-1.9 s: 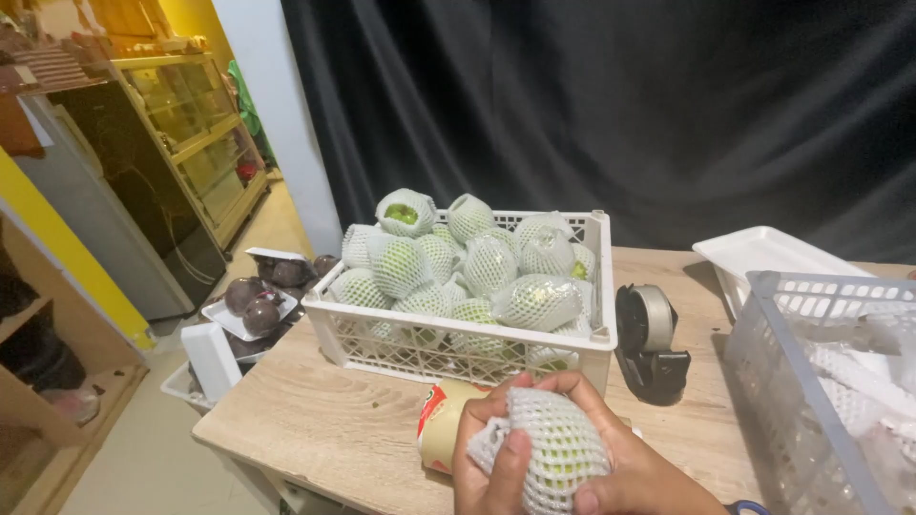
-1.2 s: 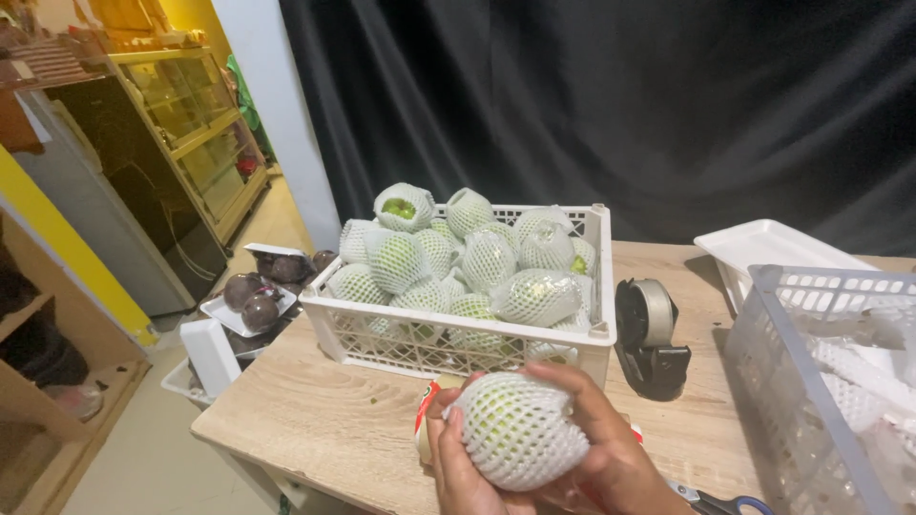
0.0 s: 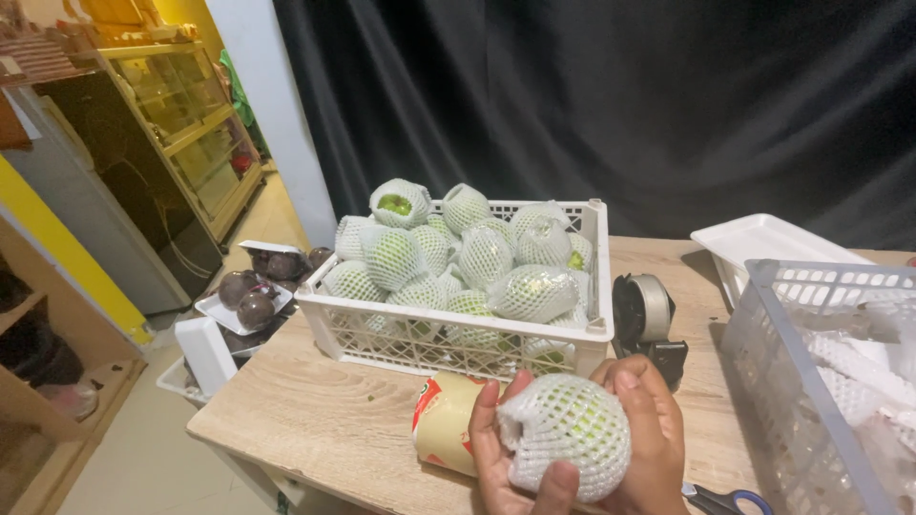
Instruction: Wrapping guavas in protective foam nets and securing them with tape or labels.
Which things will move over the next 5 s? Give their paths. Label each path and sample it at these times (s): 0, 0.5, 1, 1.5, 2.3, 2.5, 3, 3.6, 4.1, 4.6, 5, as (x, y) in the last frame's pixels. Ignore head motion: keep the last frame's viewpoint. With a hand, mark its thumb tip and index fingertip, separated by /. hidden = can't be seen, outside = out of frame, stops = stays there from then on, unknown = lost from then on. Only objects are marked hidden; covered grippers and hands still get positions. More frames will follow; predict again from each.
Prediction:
guava in white foam net: (567, 436) (572, 449) (567, 453) (565, 455) (549, 459) (537, 455) (550, 421) (681, 330) (692, 328) (682, 329) (678, 327)
left hand: (567, 466)/(492, 388) (597, 482)/(537, 408) (536, 460)/(539, 455) (510, 469)/(534, 472) (490, 440)/(516, 429) (531, 434)/(478, 438) (462, 426)/(466, 373) (466, 433)/(425, 388) (563, 438)/(551, 440) (557, 422)/(561, 427) (581, 421)/(575, 410)
right hand: (624, 376)/(614, 403) (598, 379)/(595, 406) (588, 384)/(588, 408) (589, 384)/(585, 410) (599, 419)/(609, 464) (574, 402)/(585, 443) (542, 483)/(541, 373) (736, 338)/(689, 288) (744, 340)/(694, 285) (732, 336)/(682, 289) (728, 335)/(682, 290)

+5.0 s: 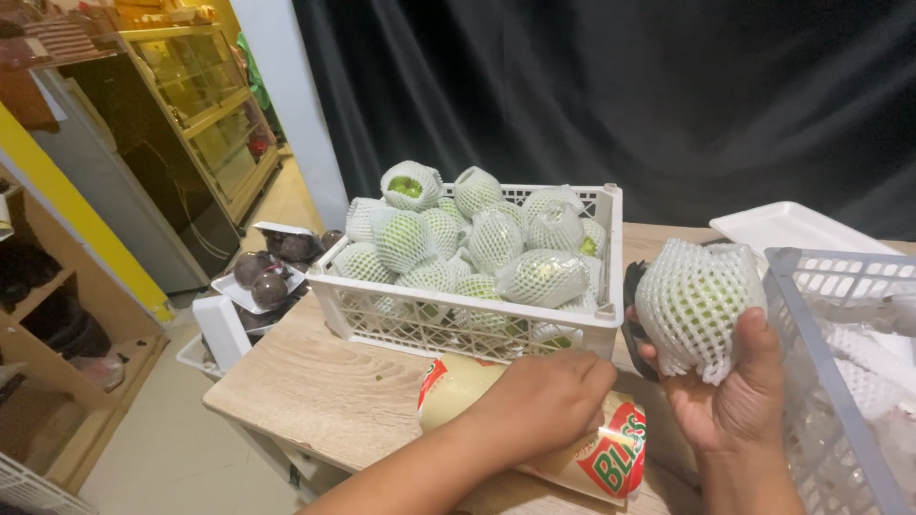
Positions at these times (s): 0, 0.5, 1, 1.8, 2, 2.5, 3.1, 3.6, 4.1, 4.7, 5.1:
guava in white foam net: (698, 306) (693, 307) (698, 313) (683, 315) (682, 317) (683, 317) (678, 313) (654, 327) (579, 339) (552, 360) (547, 375)
Bliss cling film roll: (531, 426) (533, 423) (535, 422) (534, 424) (538, 421) (537, 420) (532, 419) (527, 438) (527, 452) (540, 466) (534, 467)
left hand: (594, 399)/(588, 388) (609, 447)/(602, 410) (577, 426)/(562, 413) (529, 422)/(516, 412) (536, 414)/(524, 405) (549, 409)/(525, 404) (542, 411)/(526, 405) (558, 382)/(541, 379) (572, 410)/(542, 407) (583, 398)/(557, 407) (589, 377)/(561, 368)
right hand: (751, 313)/(704, 270) (743, 310)/(698, 271) (746, 317)/(703, 275) (726, 319)/(685, 279) (723, 319)/(683, 285) (725, 318)/(685, 282) (719, 317)/(679, 283) (687, 339)/(653, 280) (585, 363)/(573, 291) (553, 391)/(532, 333) (541, 406)/(530, 365)

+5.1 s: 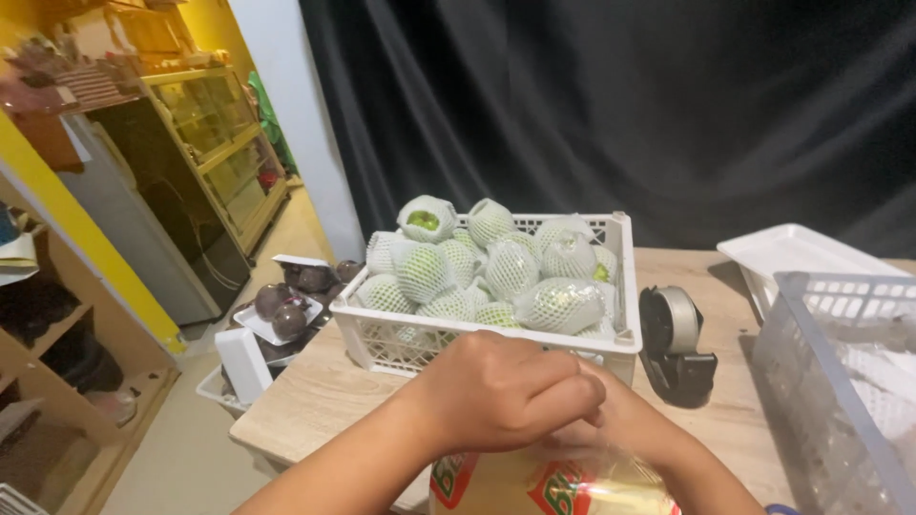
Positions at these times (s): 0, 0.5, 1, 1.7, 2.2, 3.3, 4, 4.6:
guava in white foam net: (559, 398) (554, 417) (548, 435) (546, 428) (547, 431) (551, 433) (526, 434) (538, 423)
Bliss cling film roll: (551, 491) (554, 488) (537, 459) stops
left hand: (601, 400)/(574, 392) (596, 383)/(583, 399) (563, 329)/(548, 329) (557, 343)/(538, 358) (563, 345)/(543, 355) (562, 345)/(554, 354) (565, 354)/(552, 370) (559, 377)/(572, 376)
right hand: (555, 430)/(542, 389) (587, 415)/(581, 412) (573, 368)/(549, 384) (608, 360)/(582, 352) (628, 348)/(624, 368) (637, 345)/(663, 336) (523, 476)/(503, 416) (525, 483)/(489, 398)

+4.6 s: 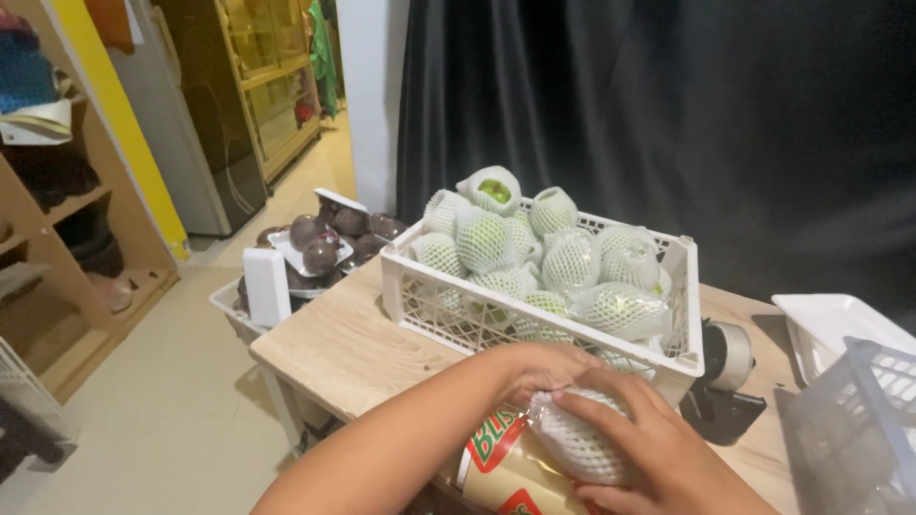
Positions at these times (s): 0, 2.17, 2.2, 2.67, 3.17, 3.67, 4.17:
guava in white foam net: (587, 435) (597, 475) (597, 474) (587, 464) (600, 445) (616, 416) (608, 427)
right hand: (573, 492)/(556, 398) (590, 447)/(569, 436) (591, 444)/(576, 432) (585, 503)/(579, 408) (597, 505)/(573, 399) (624, 417)/(594, 376) (636, 412)/(615, 358)

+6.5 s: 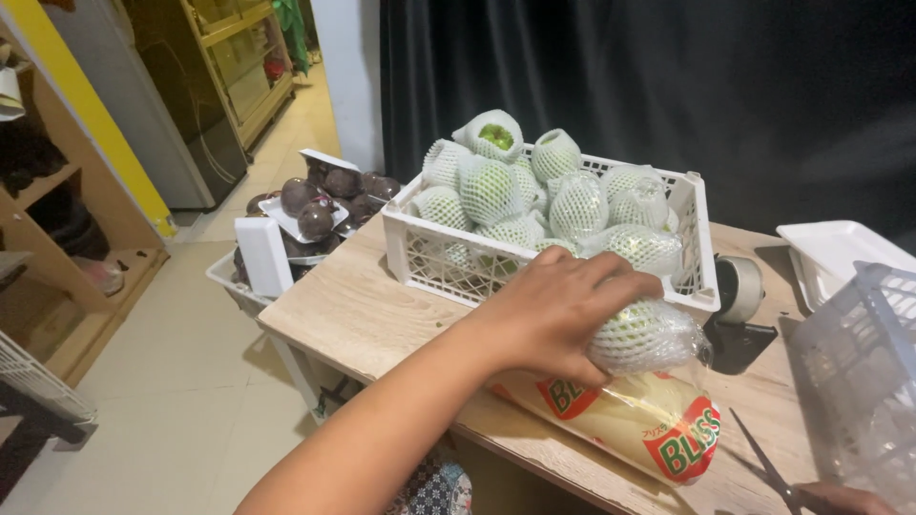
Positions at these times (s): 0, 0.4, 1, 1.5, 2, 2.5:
guava in white foam net: (630, 332) (636, 331) (645, 321) (668, 284) (536, 356) (501, 413)
blue-handled scissors: hidden (714, 445) (656, 413) (562, 373) (750, 461) (747, 443)
left hand: (600, 383)/(656, 292) (605, 381)/(663, 292) (610, 371)/(670, 280) (631, 343)/(681, 229) (571, 416)/(524, 317) (545, 454)/(477, 374)

